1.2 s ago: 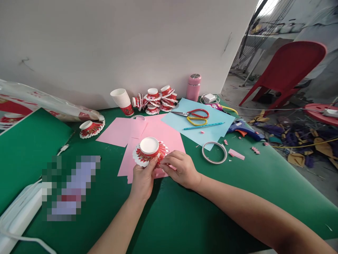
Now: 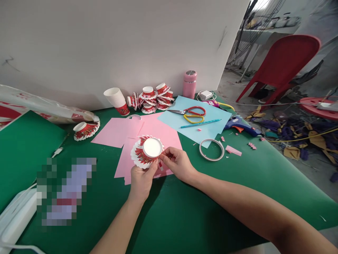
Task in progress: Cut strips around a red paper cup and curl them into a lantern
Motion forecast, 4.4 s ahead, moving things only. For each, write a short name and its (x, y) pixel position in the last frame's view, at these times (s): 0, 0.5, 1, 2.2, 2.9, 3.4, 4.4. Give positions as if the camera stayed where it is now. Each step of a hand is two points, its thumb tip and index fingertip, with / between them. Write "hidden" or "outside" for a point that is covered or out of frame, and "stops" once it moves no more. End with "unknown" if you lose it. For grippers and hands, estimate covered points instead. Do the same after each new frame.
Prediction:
red paper cup with cut strips: (150, 151) (151, 151) (156, 146) (156, 147) (153, 147) (142, 147) (149, 148)
left hand: (157, 159)/(157, 157) (158, 158)/(158, 154) (161, 159)/(162, 159) (160, 159)/(161, 158) (157, 158)/(157, 156) (148, 152)/(146, 148) (156, 157)/(157, 152)
right hand: (160, 155)/(163, 160) (158, 157)/(164, 161) (161, 153)/(167, 158) (159, 156)/(165, 161) (159, 156)/(164, 162) (163, 159)/(161, 157) (164, 151)/(166, 152)

